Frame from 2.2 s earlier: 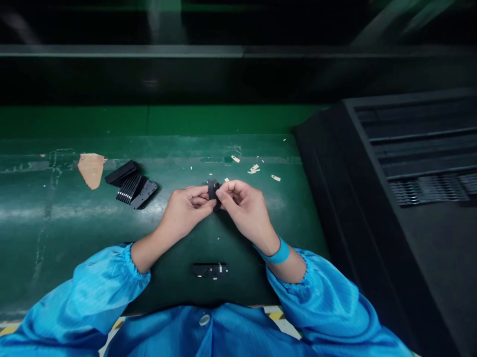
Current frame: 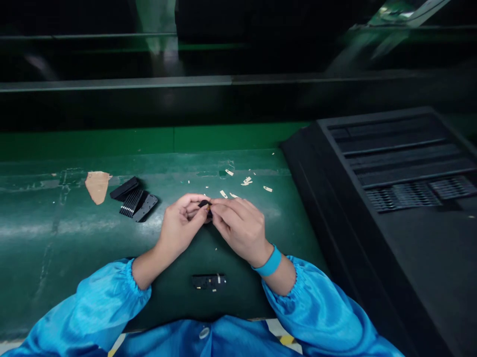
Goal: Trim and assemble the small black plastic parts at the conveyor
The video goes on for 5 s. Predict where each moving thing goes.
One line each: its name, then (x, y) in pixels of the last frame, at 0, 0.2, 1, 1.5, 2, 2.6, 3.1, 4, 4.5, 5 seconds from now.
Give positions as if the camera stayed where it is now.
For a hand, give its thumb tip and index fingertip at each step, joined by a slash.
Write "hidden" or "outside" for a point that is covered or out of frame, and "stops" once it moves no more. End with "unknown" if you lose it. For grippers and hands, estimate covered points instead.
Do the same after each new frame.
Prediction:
left hand: (210, 208)/(209, 202) (212, 207)/(209, 201) (208, 212)/(211, 203) (208, 214)/(214, 204) (211, 205)/(207, 198) (207, 200)/(205, 195) (207, 202)/(202, 197) (206, 208)/(199, 193) (207, 211)/(204, 201) (209, 204)/(207, 188)
right hand: (214, 211)/(209, 212) (215, 212)/(209, 211) (216, 210)/(213, 215) (219, 210)/(214, 215) (216, 208)/(218, 194) (218, 204)/(223, 201) (215, 205)/(206, 200) (218, 209)/(208, 200) (217, 210)/(209, 205) (210, 216)/(218, 182)

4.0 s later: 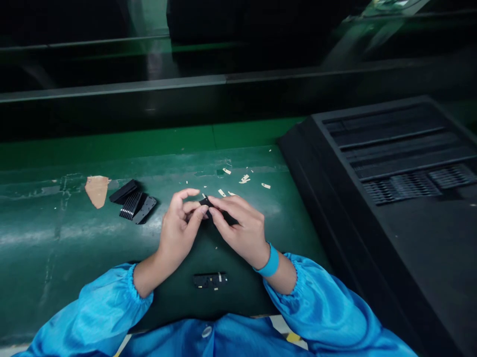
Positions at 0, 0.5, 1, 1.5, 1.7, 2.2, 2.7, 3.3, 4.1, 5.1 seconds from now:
black plastic cover plate: (206, 204) (207, 211) (207, 213) (201, 201) (199, 202) (208, 210) (207, 211) (209, 213) stops
left hand: (204, 207)/(197, 193) (205, 210)/(201, 201) (207, 204)/(204, 188) (206, 201)/(204, 191) (208, 203)/(210, 202) (213, 216)/(212, 222) (210, 217)/(210, 224) (213, 216)/(219, 214) (213, 217)/(215, 222) (215, 216)/(221, 215)
right hand: (215, 208)/(205, 199) (215, 209)/(207, 205) (208, 215)/(214, 181) (214, 214)/(204, 212) (209, 212)/(207, 209) (212, 210)/(203, 198) (212, 211)/(202, 202) (214, 208)/(207, 201) (211, 209)/(205, 203) (208, 209)/(206, 204)

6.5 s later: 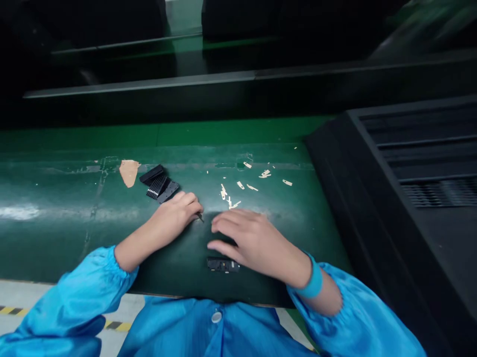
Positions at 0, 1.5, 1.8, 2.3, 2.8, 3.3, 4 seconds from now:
small black and gold flex strip: (200, 217) (221, 196) (222, 198) (224, 198) (225, 190) (222, 188) (224, 194)
left hand: (197, 214)/(199, 216) (223, 200)/(224, 209) (220, 203)/(222, 208) (222, 202)/(223, 210) (221, 196)/(224, 203) (226, 196)/(222, 195) (223, 194)/(219, 197)
right hand: (208, 247)/(215, 238) (227, 197)/(222, 197) (228, 199)/(222, 200) (231, 196)/(222, 198) (246, 184)/(241, 189) (227, 193)/(223, 194) (233, 193)/(227, 194)

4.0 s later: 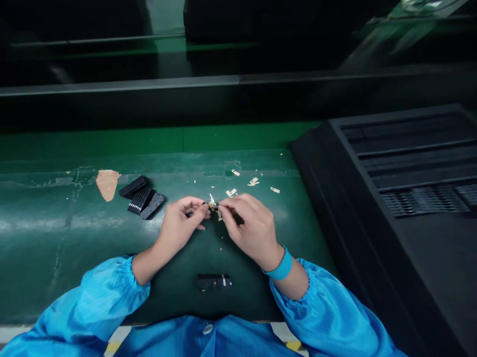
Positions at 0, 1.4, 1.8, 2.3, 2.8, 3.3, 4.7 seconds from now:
black plastic cover plate: hidden hidden hidden hidden (139, 208) (199, 196) (212, 208)
small black and gold flex strip: (212, 207) (218, 207) (208, 203) (213, 211) (216, 205) (221, 200) (217, 203)
left hand: (211, 208)/(208, 210) (208, 210)/(211, 211) (196, 214)/(203, 212) (197, 227)/(205, 218) (150, 213)/(146, 209) (204, 202)/(206, 204) (214, 220)/(220, 207)
right hand: (221, 207)/(216, 208) (232, 201)/(226, 205) (225, 202)/(220, 205) (212, 212)/(218, 224) (214, 208)/(217, 218) (219, 204)/(222, 211) (218, 208)/(220, 212)

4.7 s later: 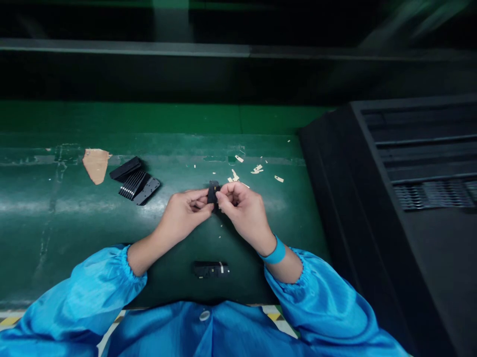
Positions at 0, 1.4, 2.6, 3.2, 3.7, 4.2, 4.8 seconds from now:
small black and gold flex strip: (218, 190) (218, 190) (216, 197) (210, 203) (210, 202) (213, 202) hidden
left hand: (215, 207)/(221, 194) (216, 209)/(220, 195) (213, 202)/(210, 189) (212, 204)/(213, 194) stops
right hand: (219, 195)/(221, 200) (219, 195)/(221, 200) (214, 202)/(219, 203) (219, 204)/(208, 204) (218, 203)/(209, 204) (218, 201)/(213, 205) (221, 202)/(213, 204)

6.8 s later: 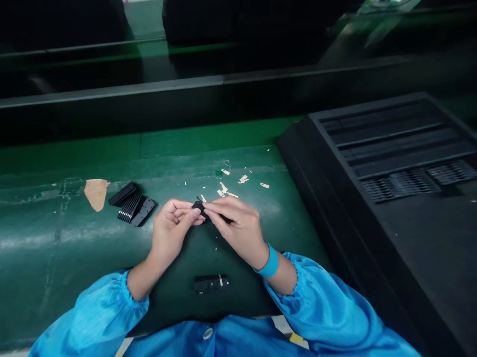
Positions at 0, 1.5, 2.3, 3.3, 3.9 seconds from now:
left hand: (201, 210)/(192, 208) (199, 211)/(200, 206) (203, 219)/(206, 212) (206, 219)/(209, 211) (203, 221)/(210, 213)
right hand: (209, 209)/(200, 207) (201, 218)/(202, 218) (205, 211)/(199, 207) (207, 212)/(203, 207) (206, 215)/(206, 212)

